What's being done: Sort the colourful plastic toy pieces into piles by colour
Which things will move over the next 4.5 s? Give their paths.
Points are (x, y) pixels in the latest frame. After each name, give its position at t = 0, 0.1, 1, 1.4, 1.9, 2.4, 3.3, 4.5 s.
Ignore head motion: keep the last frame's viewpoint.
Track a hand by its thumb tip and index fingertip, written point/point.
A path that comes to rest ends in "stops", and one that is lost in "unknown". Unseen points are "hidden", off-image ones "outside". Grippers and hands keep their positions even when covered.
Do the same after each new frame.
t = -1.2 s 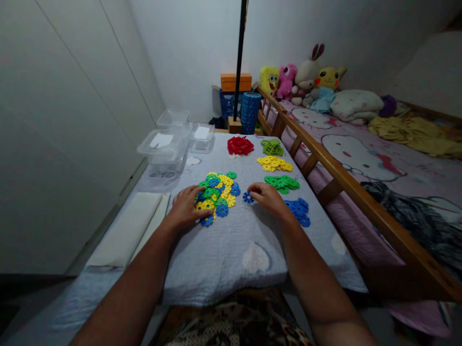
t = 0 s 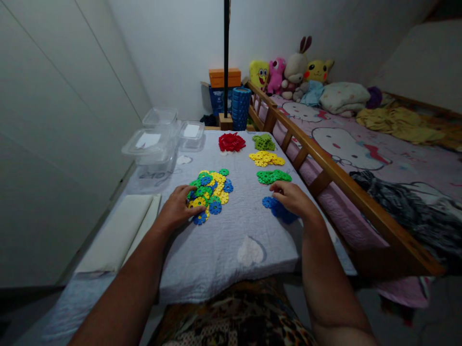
blue plastic snowflake disc: (215, 207) (215, 207) (218, 207) (264, 195) (289, 199) hidden hidden hidden
blue plastic snowflake disc: (228, 187) (228, 187) (228, 187) (228, 187) (228, 187) (228, 187) (244, 193) hidden
left hand: (204, 207)/(199, 190) (204, 207)/(199, 190) (204, 207)/(201, 189) (202, 221)/(201, 193) (205, 214)/(201, 190) (208, 209)/(203, 189) stops
right hand: (273, 195)/(269, 194) (257, 196)/(251, 195) (221, 208)/(220, 205) (266, 191)/(266, 192) (291, 198)/(289, 199) (249, 189)/(247, 189) (247, 191)/(245, 192) (272, 192)/(269, 190)

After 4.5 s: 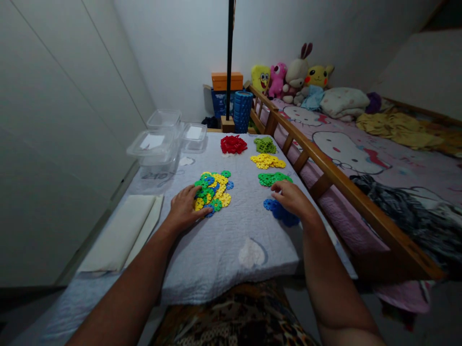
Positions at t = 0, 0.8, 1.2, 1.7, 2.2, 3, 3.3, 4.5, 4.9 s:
blue plastic snowflake disc: (230, 185) (230, 186) (237, 193) (284, 197) hidden hidden hidden hidden hidden
yellow plastic snowflake disc: hidden hidden hidden hidden hidden hidden hidden (233, 186) (248, 166)
left hand: (209, 207)/(203, 188) (210, 207)/(204, 189) (209, 207)/(204, 189) (209, 206)/(203, 189) (208, 205)/(203, 190) (209, 206)/(204, 190) (209, 205)/(204, 190) (211, 180)/(208, 175) (211, 182)/(209, 177)
right hand: (273, 194)/(270, 193) (229, 189)/(230, 182) (242, 191)/(237, 191) (286, 195)/(285, 196) (297, 203)/(295, 204) (230, 180)/(224, 176) (221, 176)/(216, 173) (237, 184)/(234, 184) (252, 166)/(251, 164)

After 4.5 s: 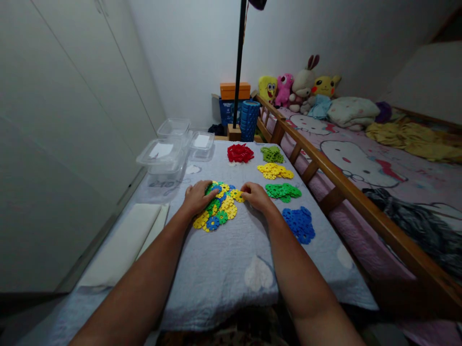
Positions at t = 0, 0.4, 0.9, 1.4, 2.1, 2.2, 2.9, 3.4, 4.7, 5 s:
yellow plastic snowflake disc: (239, 196) (255, 176) hidden hidden hidden hidden hidden hidden hidden hidden
yellow plastic snowflake disc: hidden (236, 194) (236, 194) (236, 194) (236, 194) (238, 194) (279, 170) hidden hidden hidden
blue plastic snowflake disc: (219, 194) (219, 194) (219, 194) (219, 194) (219, 194) (219, 194) (219, 194) (219, 194) (228, 197) (243, 195)
left hand: (217, 190)/(214, 185) (217, 192)/(215, 186) (217, 193)/(215, 186) (218, 193)/(215, 186) (217, 193)/(215, 187) (216, 192)/(215, 187) (214, 190)/(217, 189) (213, 189)/(217, 188) (212, 234)/(208, 196) (214, 230)/(210, 196)
right hand: (243, 195)/(240, 194) (259, 177)/(258, 174) unknown

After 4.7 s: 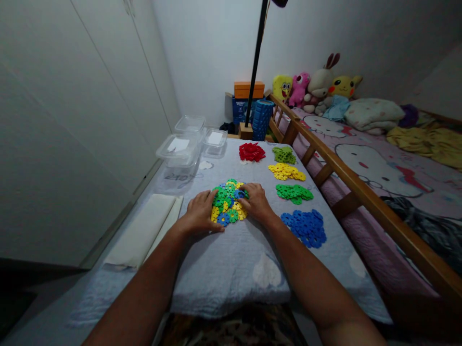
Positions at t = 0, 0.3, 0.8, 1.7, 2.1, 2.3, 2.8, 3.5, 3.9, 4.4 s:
blue plastic snowflake disc: (240, 194) (255, 193) (311, 215) hidden hidden hidden hidden hidden hidden hidden
green plastic snowflake disc: hidden hidden hidden hidden hidden hidden hidden (238, 197) (259, 186) (308, 188)
left hand: (222, 229)/(219, 192) (224, 225)/(222, 192) (225, 217)/(222, 192) stops
right hand: (241, 199)/(237, 192) (255, 199)/(250, 187) (304, 218)/(298, 207) (278, 217)/(275, 206) (239, 204)/(243, 192) (235, 200)/(239, 187) (236, 199)/(239, 190) (237, 199)/(233, 196) (265, 186)/(260, 186) (315, 188)/(311, 186)

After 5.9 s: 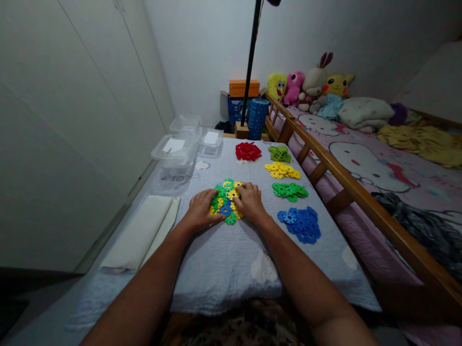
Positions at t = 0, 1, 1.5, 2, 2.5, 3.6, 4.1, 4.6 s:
yellow plastic snowflake disc: (233, 194) (251, 181) (286, 168) hidden hidden hidden hidden hidden
yellow plastic snowflake disc: hidden (234, 194) (234, 194) (234, 194) (234, 194) (276, 165) (280, 170) hidden
left hand: (223, 216)/(220, 193) (224, 216)/(221, 192) (225, 226)/(223, 192) (226, 225)/(223, 192) (227, 223)/(222, 191) (227, 219)/(223, 191) stops
right hand: (234, 197)/(233, 192) (255, 179)/(255, 182) (285, 165)/(284, 165) unknown

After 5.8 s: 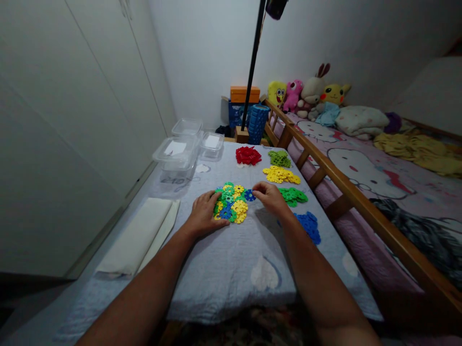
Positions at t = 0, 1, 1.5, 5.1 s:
right hand: (252, 193)/(252, 194) (281, 214)/(277, 214) (236, 211)/(235, 203) unknown

